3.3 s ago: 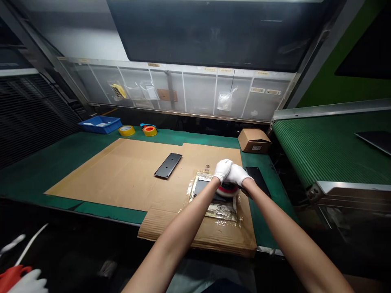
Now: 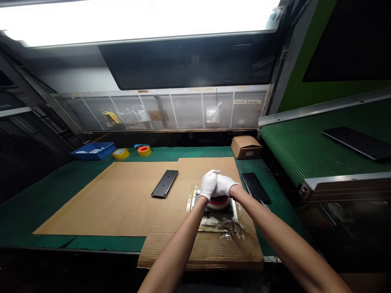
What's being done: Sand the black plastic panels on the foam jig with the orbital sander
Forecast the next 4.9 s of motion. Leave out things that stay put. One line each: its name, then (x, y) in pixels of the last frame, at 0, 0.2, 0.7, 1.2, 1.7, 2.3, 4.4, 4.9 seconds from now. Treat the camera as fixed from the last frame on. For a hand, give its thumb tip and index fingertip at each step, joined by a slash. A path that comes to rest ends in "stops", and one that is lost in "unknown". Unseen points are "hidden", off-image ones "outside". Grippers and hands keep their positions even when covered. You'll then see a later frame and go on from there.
orbital sander with red and white pad: hidden (220, 199) (221, 199) (218, 198) (211, 198) (209, 200) hidden (211, 206)

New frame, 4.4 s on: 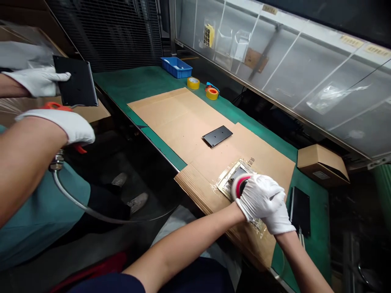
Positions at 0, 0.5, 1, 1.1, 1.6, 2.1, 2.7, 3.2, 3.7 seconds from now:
orbital sander with red and white pad: hidden (246, 182) (253, 195) (243, 187) (256, 199) (262, 197) (255, 189) (241, 177) (241, 175)

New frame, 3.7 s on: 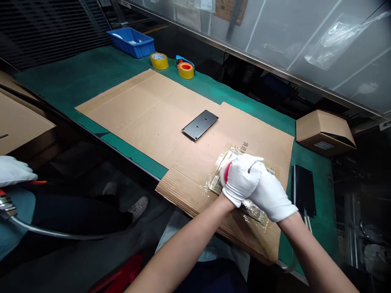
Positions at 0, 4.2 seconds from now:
orbital sander with red and white pad: (232, 173) (274, 179)
left hand: (261, 166)/(269, 164) (290, 168)/(292, 164)

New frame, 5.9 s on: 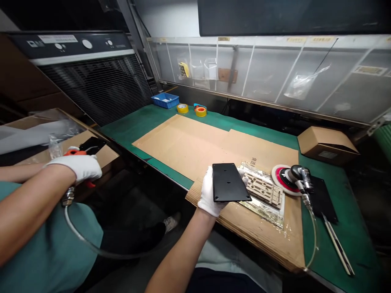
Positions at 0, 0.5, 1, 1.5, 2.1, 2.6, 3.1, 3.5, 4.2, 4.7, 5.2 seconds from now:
orbital sander with red and white pad: (291, 179) (291, 179) (291, 179) (291, 179) (291, 179) (291, 179) (291, 179) (291, 179) (291, 179) (285, 170) (275, 175)
black plastic panel: (229, 182) (205, 165) (184, 154) stops
black plastic panel: hidden hidden (284, 198) (251, 220) (253, 227) (254, 233) (251, 233) (251, 215) (256, 182) (261, 184) (259, 185)
utility knife: (338, 246) (338, 246) (338, 246) (338, 242) (284, 233) (281, 239) (308, 229) (335, 219) stops
left hand: (215, 161)/(240, 167) (199, 150)/(210, 154) (233, 173)/(221, 157) (262, 224)/(262, 219) unknown

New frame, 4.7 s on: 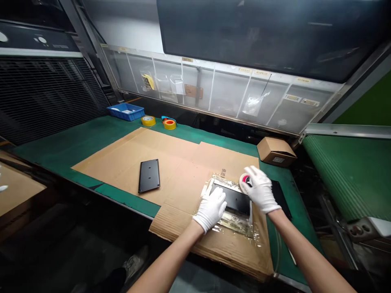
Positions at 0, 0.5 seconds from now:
orbital sander with red and white pad: (249, 181) (241, 189)
left hand: (225, 204)/(226, 197) (226, 179)/(231, 177)

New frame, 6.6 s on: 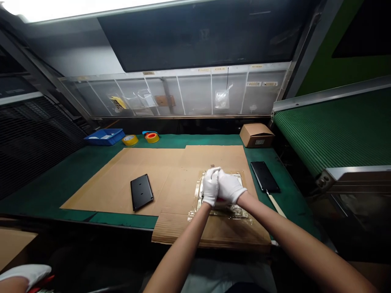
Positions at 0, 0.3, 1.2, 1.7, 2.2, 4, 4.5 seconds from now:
orbital sander with red and white pad: (222, 195) (223, 204) (207, 200) (209, 201) (215, 200) hidden hidden
left hand: (216, 174)/(221, 172) (218, 177)/(222, 174) (216, 188)/(219, 184) (216, 188)/(220, 185) (223, 185)/(226, 183) unknown

